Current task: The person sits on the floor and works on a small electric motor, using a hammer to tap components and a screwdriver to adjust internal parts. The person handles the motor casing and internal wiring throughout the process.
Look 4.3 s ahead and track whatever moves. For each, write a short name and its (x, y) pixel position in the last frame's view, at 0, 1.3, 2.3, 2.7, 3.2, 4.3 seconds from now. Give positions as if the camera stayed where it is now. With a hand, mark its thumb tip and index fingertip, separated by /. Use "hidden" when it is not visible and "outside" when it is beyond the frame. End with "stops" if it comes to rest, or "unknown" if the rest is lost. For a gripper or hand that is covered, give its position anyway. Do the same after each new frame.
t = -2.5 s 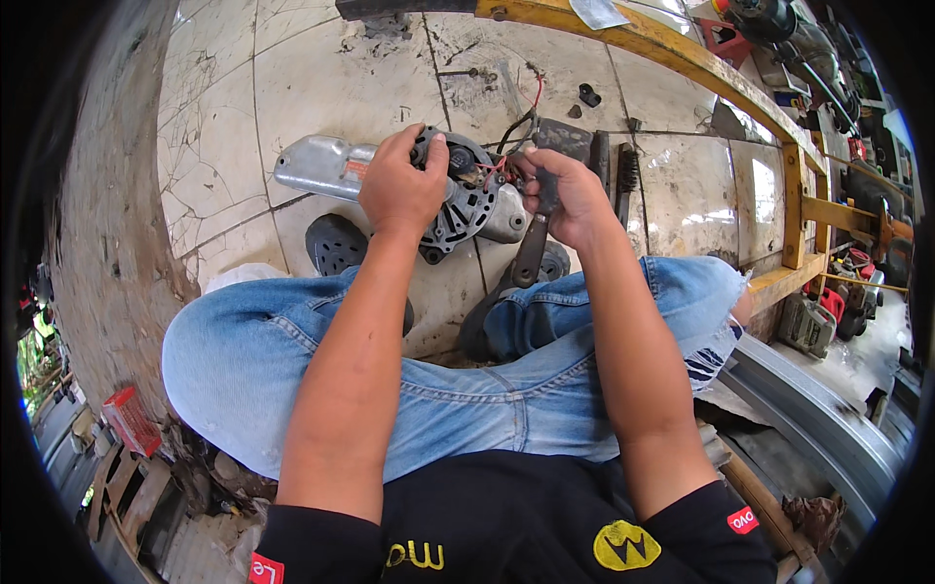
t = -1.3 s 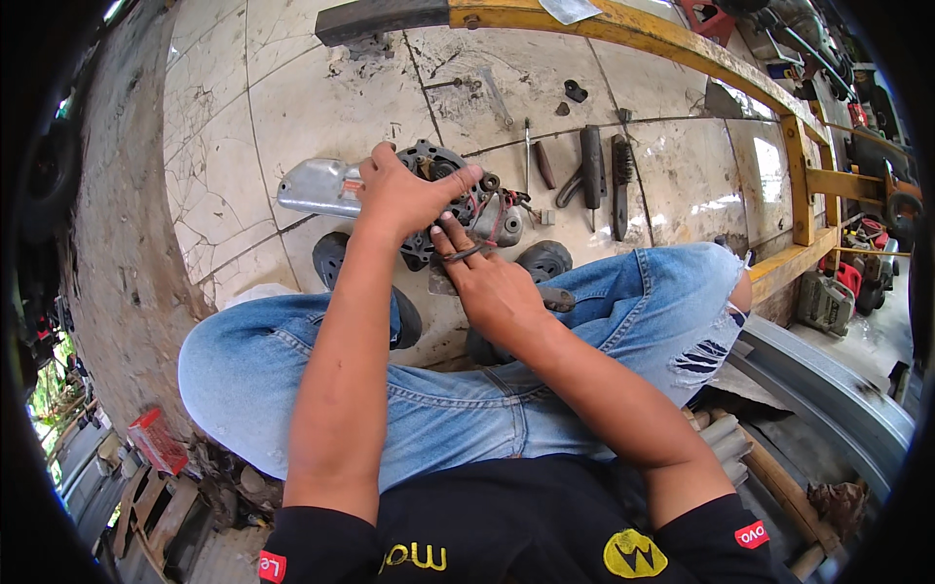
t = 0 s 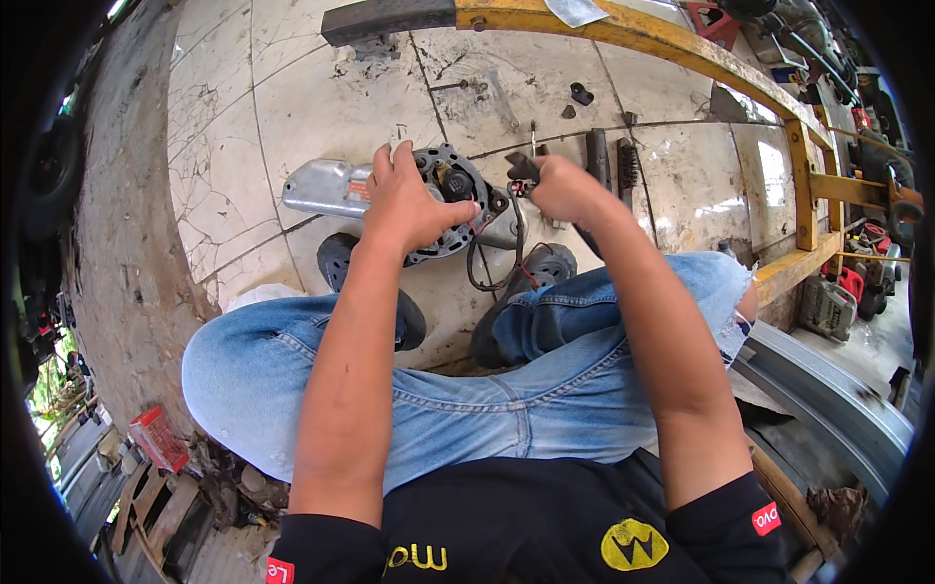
metal scraper with dark handle: (529, 171) (554, 275) (528, 187) (517, 184) (510, 191) hidden
left hand: (466, 211)/(400, 142) (464, 195)/(382, 151) (471, 228)/(403, 166) (474, 223)/(409, 158) unknown
right hand: (533, 190)/(517, 177) (480, 320)/(476, 315) (514, 203)/(525, 180) (501, 201)/(524, 188) (501, 209)/(517, 191) (581, 207)/(585, 206)

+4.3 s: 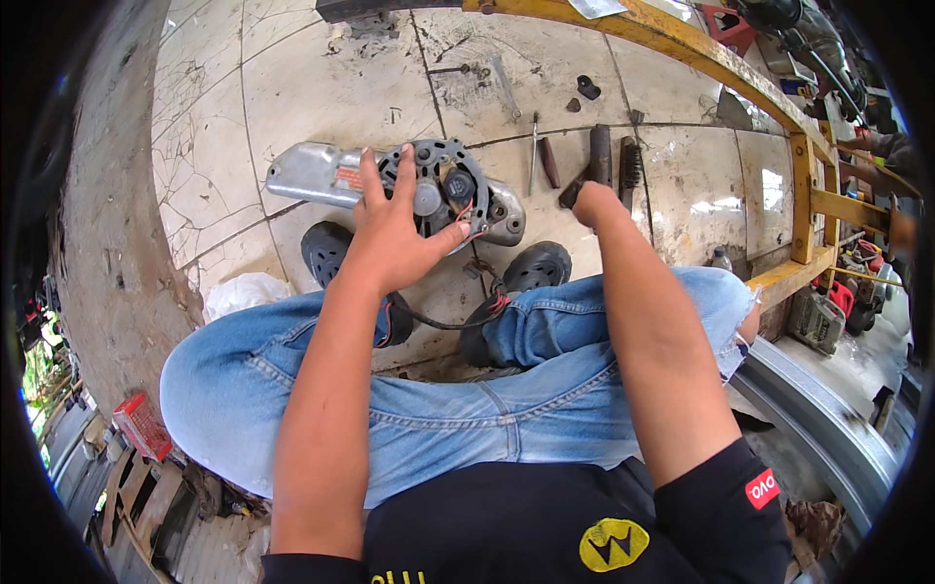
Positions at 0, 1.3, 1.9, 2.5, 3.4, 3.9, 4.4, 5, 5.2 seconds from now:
thin metal-handled brush: (533, 149) (520, 193) (568, 176) (516, 182) (563, 160) (566, 132) (525, 180) (569, 136) (523, 183)
right hand: (579, 204)/(583, 203) (524, 187)/(526, 186) (555, 164)/(552, 174) (493, 192)/(499, 195) (538, 154)/(547, 170) (540, 132)/(546, 152) (502, 184)/(506, 193) (535, 137)/(541, 148) (491, 193)/(499, 200)

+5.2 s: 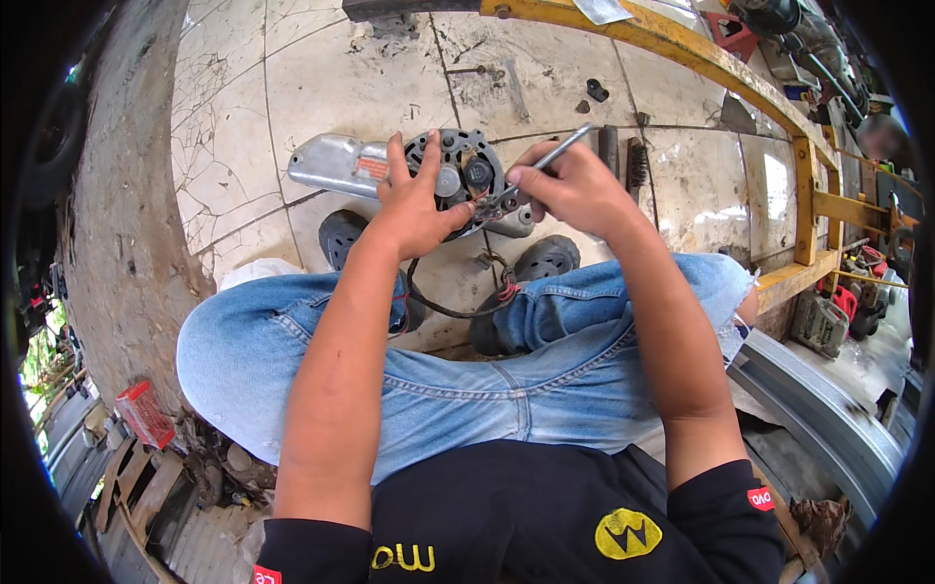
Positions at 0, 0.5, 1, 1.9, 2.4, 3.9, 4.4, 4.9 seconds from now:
thin metal-handled brush: (538, 166) (542, 167) (587, 155) (584, 165) (557, 173) (547, 156) (570, 141) (536, 158)
left hand: (469, 211)/(430, 132) (466, 211)/(432, 131) (470, 211)/(429, 128) (467, 240)/(427, 133) (463, 240)/(429, 132) stops
right hand: (508, 176)/(514, 184) (519, 176)/(524, 180) (561, 152)/(565, 160) (557, 175)/(556, 171) (525, 188)/(519, 186) (521, 173)/(519, 170) (540, 151)/(538, 153) (514, 174)/(510, 176)

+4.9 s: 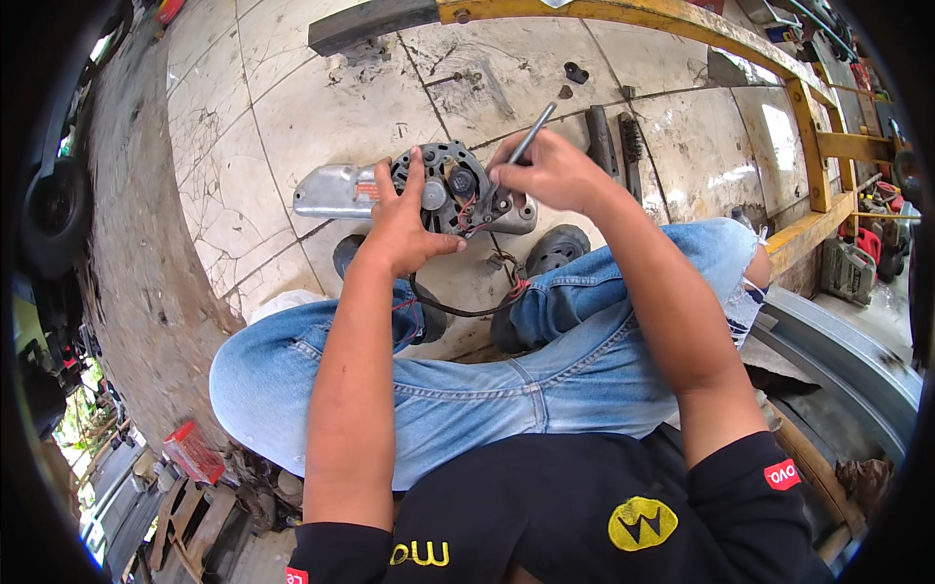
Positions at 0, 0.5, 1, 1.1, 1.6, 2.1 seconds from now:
thin metal-handled brush: (516, 156) (548, 115) (516, 169) (528, 149) (526, 157) (542, 157)
right hand: (497, 175)/(495, 178) (515, 133)/(515, 137) (495, 198)/(493, 193) (509, 165)/(507, 165) (506, 179)/(503, 177) (524, 172)/(521, 171)

